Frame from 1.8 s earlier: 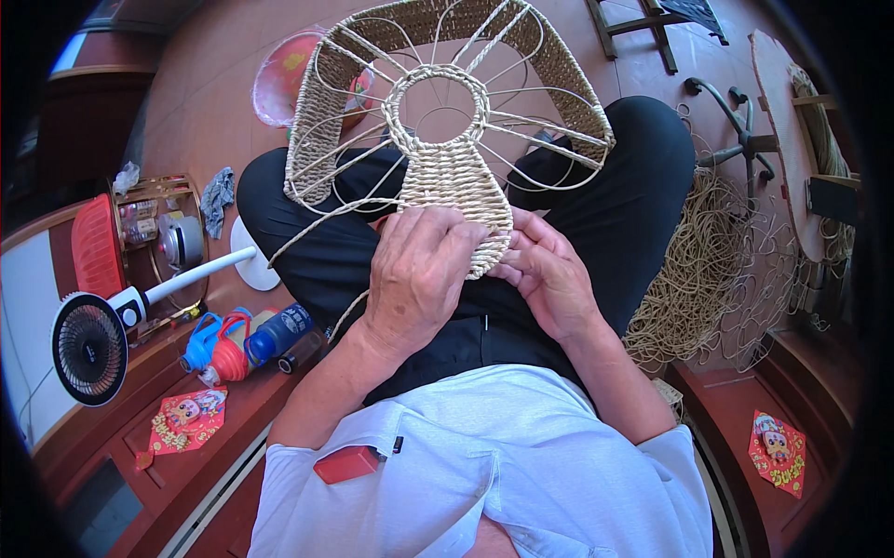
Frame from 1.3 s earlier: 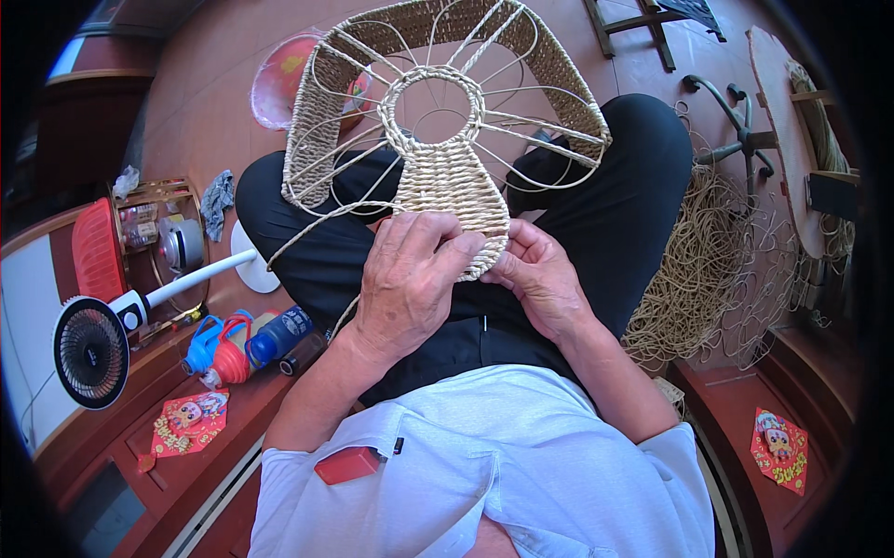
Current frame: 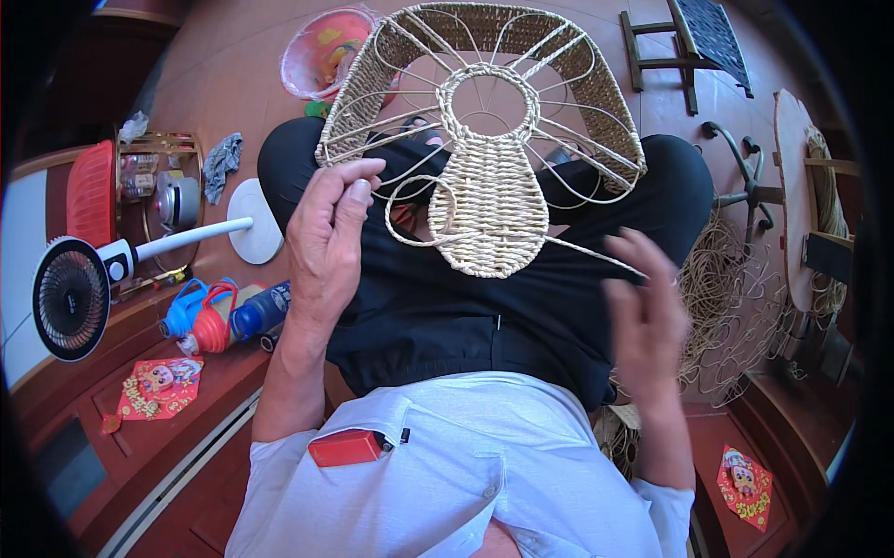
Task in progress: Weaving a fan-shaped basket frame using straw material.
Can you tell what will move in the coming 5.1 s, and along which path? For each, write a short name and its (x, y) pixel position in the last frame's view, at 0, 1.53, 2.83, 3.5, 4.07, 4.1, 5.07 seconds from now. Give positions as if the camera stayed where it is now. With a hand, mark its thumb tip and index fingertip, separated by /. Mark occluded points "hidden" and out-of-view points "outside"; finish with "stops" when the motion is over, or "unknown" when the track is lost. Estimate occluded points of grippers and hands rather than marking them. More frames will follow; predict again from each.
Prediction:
twisted straw strand: (580, 248) (627, 252) (609, 233) (593, 267) (593, 267) (593, 265) (682, 278)
left hand: (358, 181)/(374, 163) (459, 235)/(456, 228) (501, 234)/(487, 233) (496, 235)/(502, 228) (502, 238)/(506, 229) (502, 238)/(505, 229) (561, 238)/(558, 231)
right hand: (638, 284)/(644, 246) (555, 249)/(555, 250) (552, 251)/(550, 229) (528, 231)/(533, 196) (530, 227)/(528, 196) (531, 226)/(529, 195) (801, 346)/(809, 340)

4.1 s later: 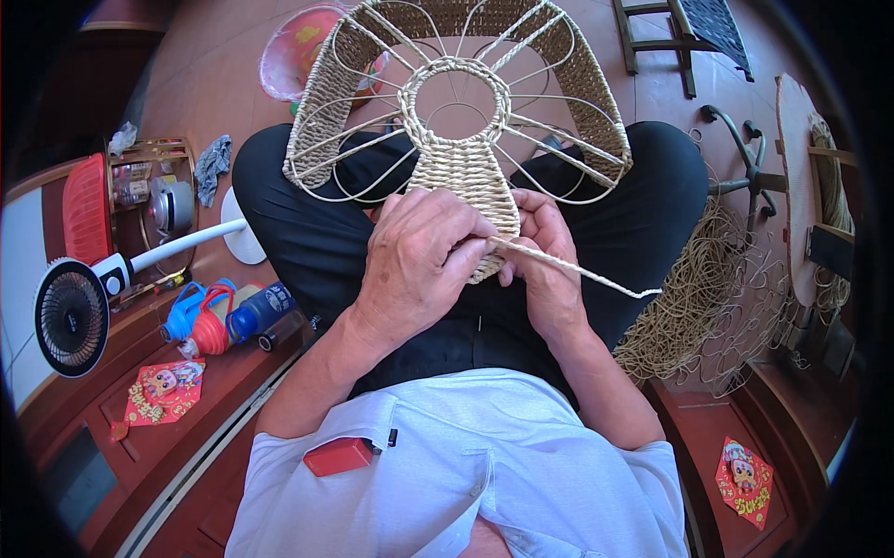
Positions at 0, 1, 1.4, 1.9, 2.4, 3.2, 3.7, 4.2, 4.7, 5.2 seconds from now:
twisted straw strand: (573, 269) (677, 273) (599, 224) (585, 242) (570, 273) (590, 248) (586, 248) (586, 252) stops
left hand: (475, 242)/(477, 234) (538, 240)/(534, 234) (489, 231)/(480, 230) (466, 239)/(465, 231) (461, 239)/(464, 227) (422, 213)/(429, 198) (432, 239)/(438, 226) (451, 251)/(457, 238) (454, 241)/(455, 233) (459, 246)/(462, 235)
right hand: (506, 228)/(506, 194) (804, 343)/(812, 336) (558, 293)/(561, 261) (528, 238)/(522, 208) (505, 231)/(508, 201) (505, 233)/(501, 205) (502, 239)/(482, 217) (503, 238)/(486, 228) stops

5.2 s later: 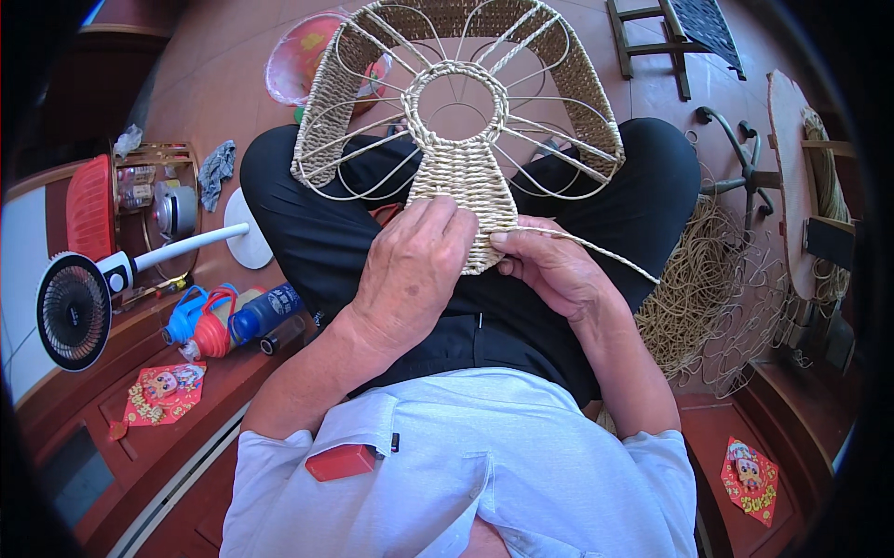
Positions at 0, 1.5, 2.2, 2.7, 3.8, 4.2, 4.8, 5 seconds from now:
woven straw basket frame: (457, 123) (456, 123) (459, 122) (461, 126) (474, 112) (507, 96) (505, 112) (492, 116)
twisted straw strand: (590, 246) (335, 231) (379, 248) (419, 241) (345, 246) stops
left hand: (459, 241)/(462, 230) (213, 225)/(214, 244) (379, 266)/(364, 234) (403, 247)/(394, 246) (345, 274)/(349, 273) (421, 275)/(426, 276) (411, 242)/(414, 239) (407, 251)/(408, 251)
right hand: (498, 234)/(487, 230) (486, 234)/(481, 196) (462, 242)/(467, 198) (460, 242)/(469, 198) (490, 227)/(502, 186) (552, 218)/(553, 190) (521, 252)/(537, 205) (488, 247)/(500, 214)

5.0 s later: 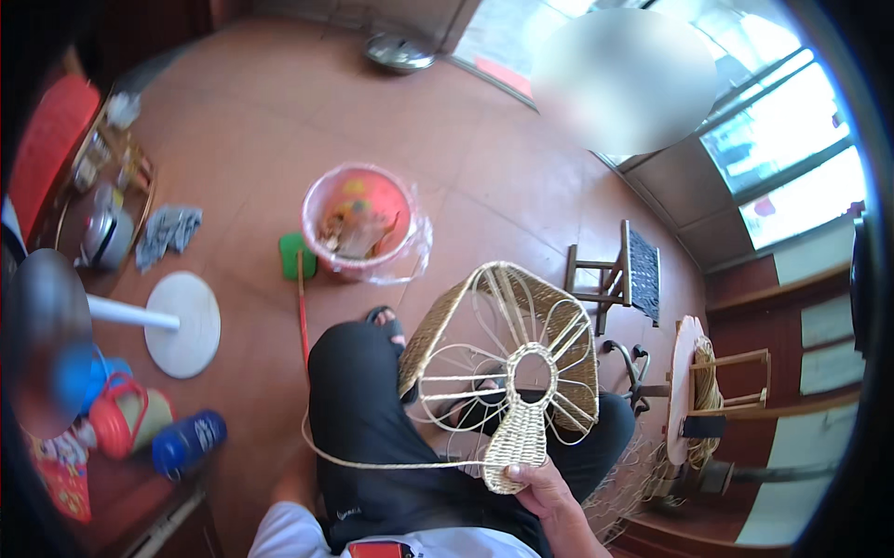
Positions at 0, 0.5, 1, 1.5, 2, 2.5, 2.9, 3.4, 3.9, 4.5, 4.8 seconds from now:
orange-handled scissors: hidden hidden (250, 499) (406, 501) (405, 494) (420, 487) (434, 478) (420, 472) (265, 447) hidden hidden
left hand: (332, 422)/(332, 422) (292, 461)/(288, 462) (271, 494)/(269, 507) (397, 526)/(390, 512) (395, 519)/(390, 509) (405, 511)/(407, 495) (410, 504)/(418, 483) (399, 496)/(400, 481) (278, 438)/(279, 449) (294, 428)/(295, 420) (473, 484)/(505, 467)
right hand: (511, 470)/(502, 441) (502, 463)/(494, 428) (505, 462)/(491, 428) stops

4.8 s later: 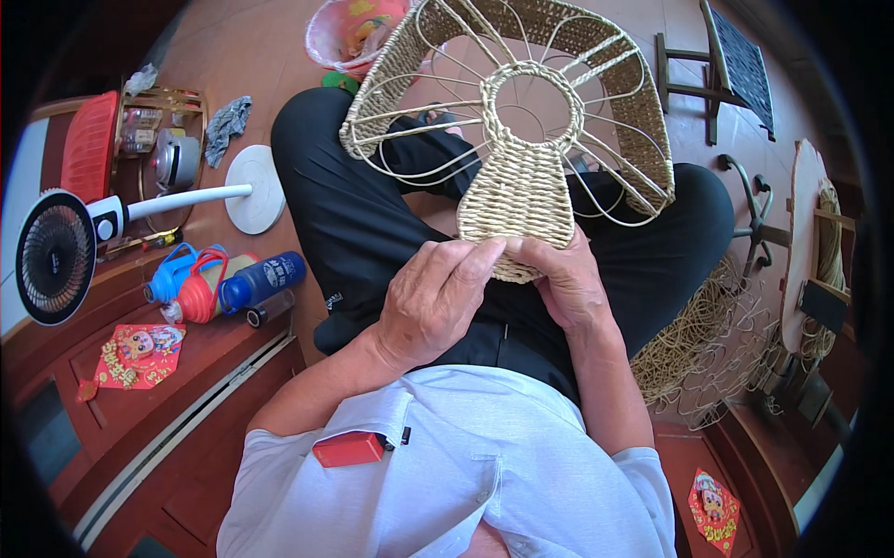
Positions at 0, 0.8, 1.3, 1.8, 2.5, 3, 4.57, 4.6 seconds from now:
left hand: (477, 270)/(503, 239) (477, 281)/(500, 240) (469, 272)/(503, 235) (468, 249)/(485, 226) (470, 221)/(461, 245) (480, 201)/(472, 236) (476, 206)/(457, 236) (476, 205)/(458, 235)
right hand: (513, 241)/(509, 203) (516, 248)/(508, 208) (518, 246)/(511, 205) (518, 247)/(515, 201) (534, 224)/(533, 196) (545, 230)/(534, 232) (563, 206)/(545, 228) (562, 207)/(545, 230)

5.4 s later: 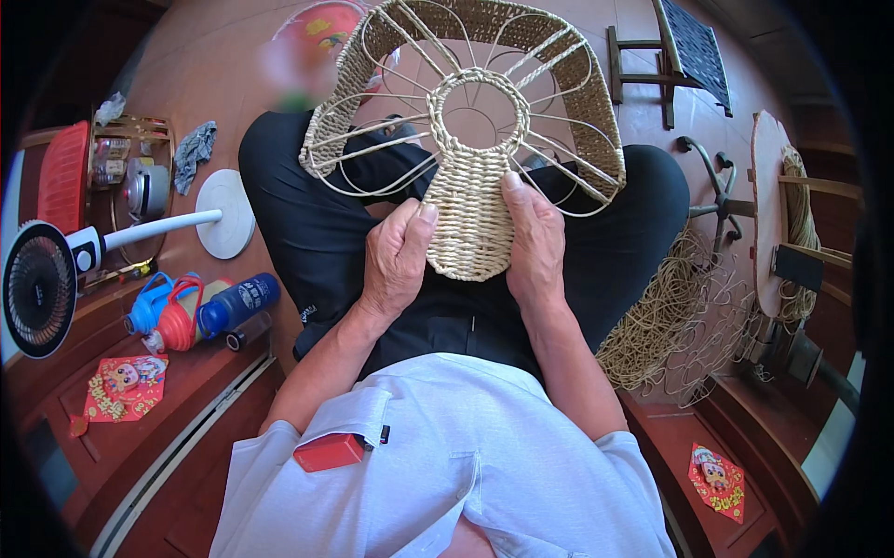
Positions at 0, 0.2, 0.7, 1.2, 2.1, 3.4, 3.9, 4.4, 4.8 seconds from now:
left hand: (431, 207)/(419, 237) (426, 205)/(417, 237) (446, 162)/(464, 183) (444, 176)/(445, 208) (438, 208)/(437, 233) (448, 224)/(451, 220) (458, 224)/(466, 211) (449, 214)/(464, 208) (458, 249)/(461, 259)
right hand: (518, 179)/(482, 189) (515, 183)/(484, 192) (508, 184)/(486, 198) (516, 171)/(478, 172) (515, 212)/(489, 217) (491, 234)/(479, 221) (490, 222)/(481, 208) (501, 225)/(484, 211) (490, 246)/(479, 245)

